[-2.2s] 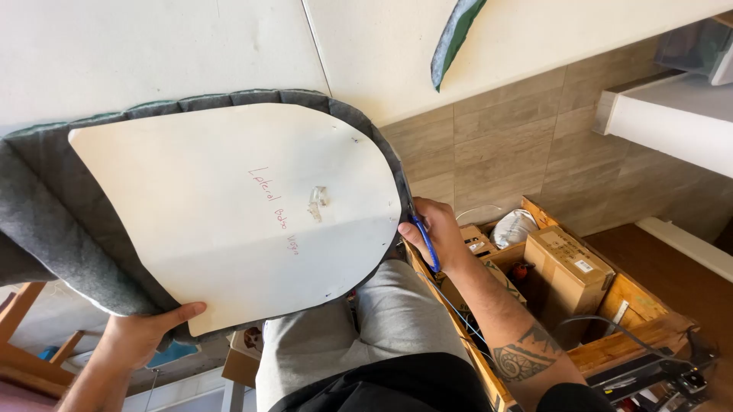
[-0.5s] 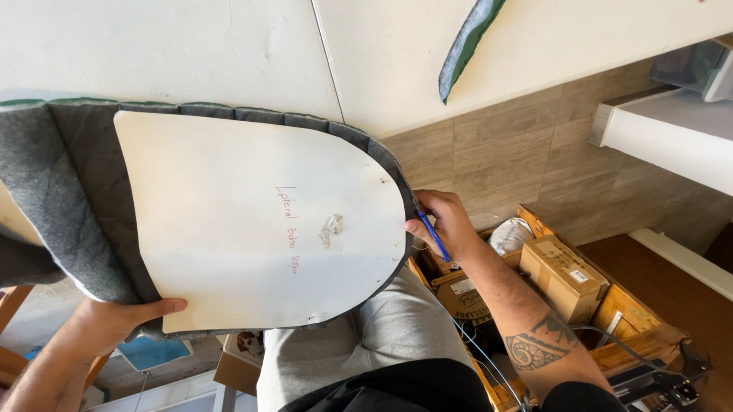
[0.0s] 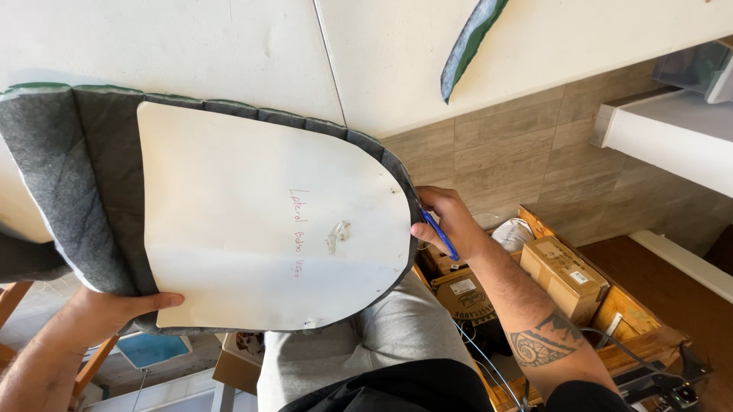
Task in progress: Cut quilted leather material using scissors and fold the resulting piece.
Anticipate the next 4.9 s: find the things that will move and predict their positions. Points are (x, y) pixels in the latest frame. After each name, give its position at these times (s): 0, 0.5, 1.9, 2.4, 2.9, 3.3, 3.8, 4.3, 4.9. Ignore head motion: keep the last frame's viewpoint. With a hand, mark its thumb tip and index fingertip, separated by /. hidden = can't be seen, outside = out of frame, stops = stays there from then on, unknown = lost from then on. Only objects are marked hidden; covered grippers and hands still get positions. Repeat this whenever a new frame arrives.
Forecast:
blue-handled scissors: (426, 215) (425, 213) (516, 258) (491, 166) (363, 110) (372, 88) outside outside outside
quilted panel with pinned paper template: (246, 215) (247, 215) (225, 82) (214, 84) (203, 68) (203, 68) (203, 68) (180, 40) (179, 19)
left hand: (179, 299)/(169, 240) (177, 297)/(163, 236) (346, 218)/(330, 219) (162, 76)/(107, 37) outside unknown
right hand: (414, 228)/(415, 217) (409, 224)/(432, 221) (504, 264)/(499, 257) (466, 175)/(470, 170) (334, 110)/(362, 81) (338, 92)/(363, 65) outside outside outside

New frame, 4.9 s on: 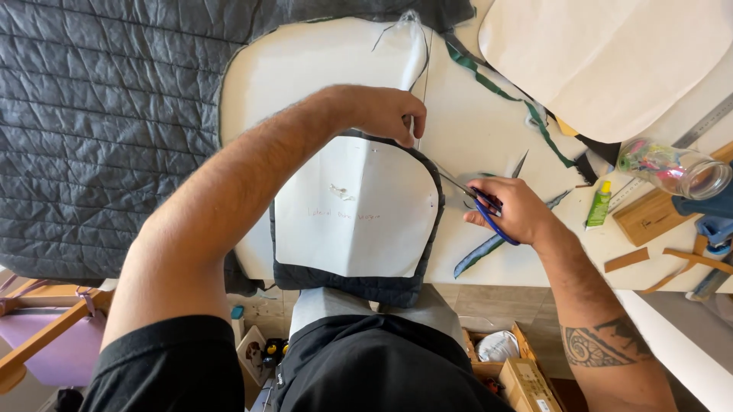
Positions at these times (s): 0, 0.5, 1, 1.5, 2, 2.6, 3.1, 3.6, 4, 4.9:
blue-handled scissors: (474, 196) (459, 159) (447, 196) (444, 195) (456, 190) (462, 185) (460, 177) (465, 171) (459, 166) (484, 180)
quilted panel with pinned paper template: (355, 217) (352, 221) (350, 234) (354, 236) (363, 229) (365, 226) (366, 225) (366, 221) (369, 220) (369, 211)
small green fabric scrap: (408, 121) (395, 128) (396, 159) (400, 174) (420, 169) (428, 161) (432, 159) (432, 152) (442, 152) hidden
left hand: (409, 143)/(415, 138) (389, 147)/(406, 138) (389, 162)/(399, 165) (395, 164)/(401, 173) (410, 150)/(425, 167) (415, 143)/(434, 159) (424, 144)/(440, 160) (423, 140)/(441, 148) (431, 137)/(438, 149) unknown
right hand: (461, 215)/(466, 190) (456, 187)/(454, 158) (444, 224)/(442, 186) (440, 220)/(439, 182) (448, 211)/(454, 193) (456, 204)/(470, 193) (455, 197)/(474, 184) (459, 194)/(470, 175) (453, 188)/(475, 177) (477, 204)/(481, 170)

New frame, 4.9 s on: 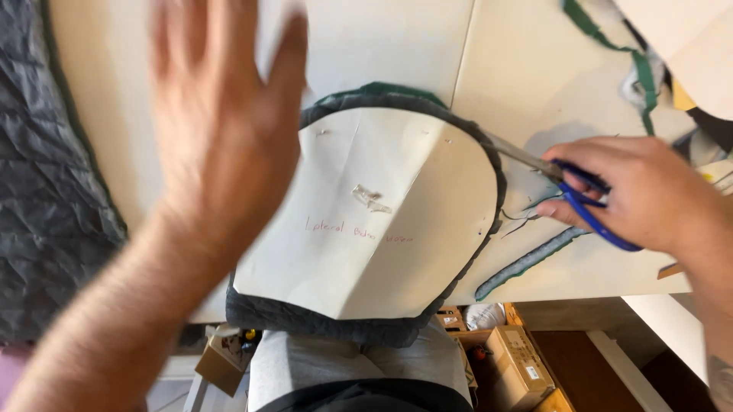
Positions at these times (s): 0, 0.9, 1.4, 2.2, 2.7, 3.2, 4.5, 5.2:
blue-handled scissors: (555, 173) (512, 224) (551, 239) (581, 299) (449, 338) (382, 353) (399, 329) (405, 334)
quilted panel with pinned paper template: (366, 220) (363, 270) (395, 325) (314, 183) (348, 185) (408, 286) (450, 333) (450, 333)
right hand: (543, 212)/(546, 155) (483, 246)/(497, 190) (557, 301)/(502, 201) (573, 324)/(546, 279) (436, 354)/(433, 320) (376, 361)/(376, 333) (395, 338)/(395, 312) (399, 349)/(399, 315)

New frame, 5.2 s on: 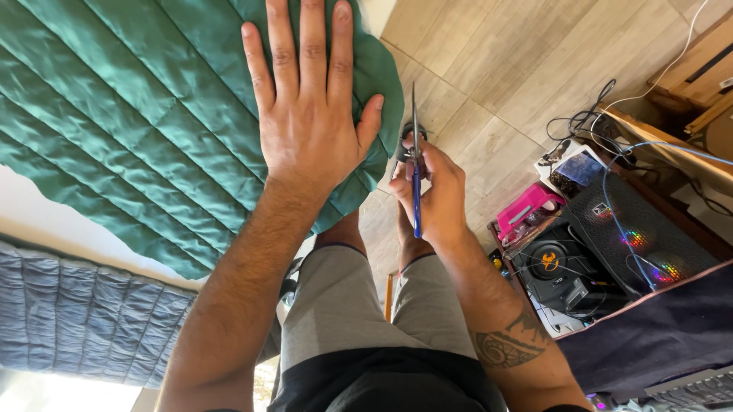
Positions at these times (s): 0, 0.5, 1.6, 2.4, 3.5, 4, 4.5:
blue-handled scissors: (415, 154) (405, 157) (411, 135) (413, 126) (415, 110) (418, 106) (472, 89)
left hand: (388, 87)/(342, 6) (387, 88)/(343, 6) (387, 96)/(345, 14) (387, 96)/(345, 18) (386, 98)/(344, 25) (385, 98)/(346, 29) (386, 100)/(343, 24)
right hand: (393, 183)/(404, 141) (383, 177)/(399, 145) (389, 160)/(401, 127) (391, 158)/(405, 113) (392, 142)/(408, 98) (394, 135)/(413, 101) (448, 114)/(448, 98)

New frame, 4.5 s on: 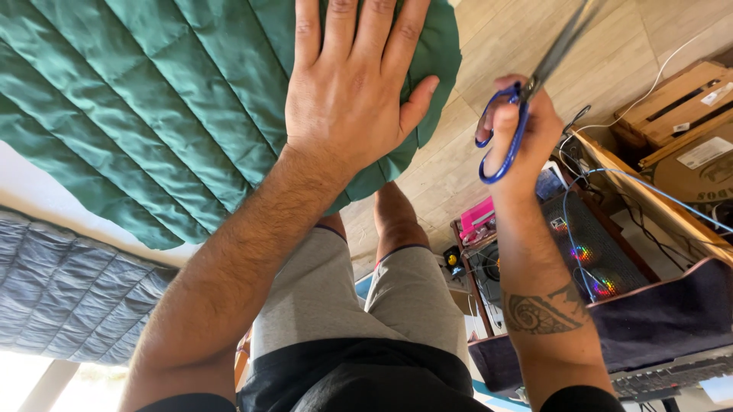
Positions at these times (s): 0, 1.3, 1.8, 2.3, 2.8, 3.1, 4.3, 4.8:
blue-handled scissors: (528, 90) (507, 245) (520, 226) (459, 176) (398, 184) (392, 143) (376, 43) outside
quilted panel with pinned paper template: (223, 74) (174, 103) outside (84, 92) outside outside (13, 73) (54, 83)
left hand: (439, 83)/outside (404, 221)/(423, 181) outside outside (109, 134)/outside (151, 120)/(38, 26) (146, 104)/outside (166, 138)/(98, 69)
right hand: (504, 112)/(491, 94) (500, 251)/(486, 239) (507, 239)/(506, 208) (445, 189)/(446, 163) (362, 213)/(394, 159) (370, 160)/(377, 120) (353, 112)/(357, 26) outside

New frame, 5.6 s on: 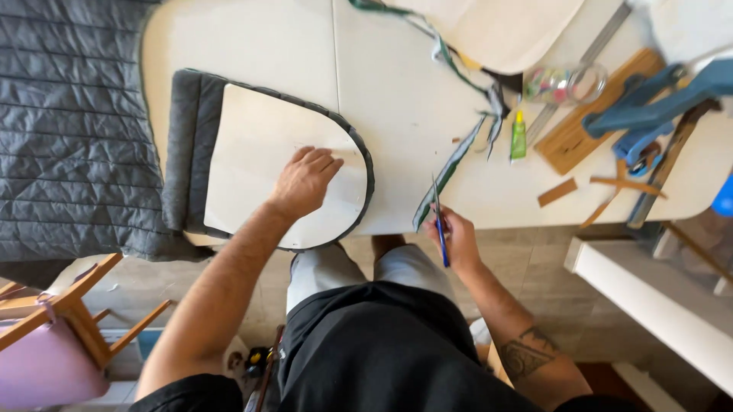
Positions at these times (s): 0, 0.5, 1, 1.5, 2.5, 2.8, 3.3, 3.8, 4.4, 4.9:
blue-handled scissors: (438, 214) (408, 233) (384, 267) (345, 262) (332, 269) (335, 271) (332, 268) (337, 265) (345, 261) (340, 258)
quilted panel with pinned paper template: (269, 160) (283, 159) (320, 172) (330, 196) (328, 221) (332, 221) (335, 223) (340, 223) stops
left hand: (329, 176)/(343, 162) (375, 184)/(365, 151) (378, 234)/(386, 206) (370, 236)/(378, 206) (356, 254)/(366, 222) stops
right hand: (425, 223)/(430, 212) (396, 239)/(402, 225) (372, 271)/(377, 258) (339, 265)/(338, 251) (332, 276)/(320, 271) (335, 279)/(321, 272) (329, 275)/(318, 266) (334, 277)/(324, 263) (344, 273)/(333, 263) (335, 268)/(331, 255)

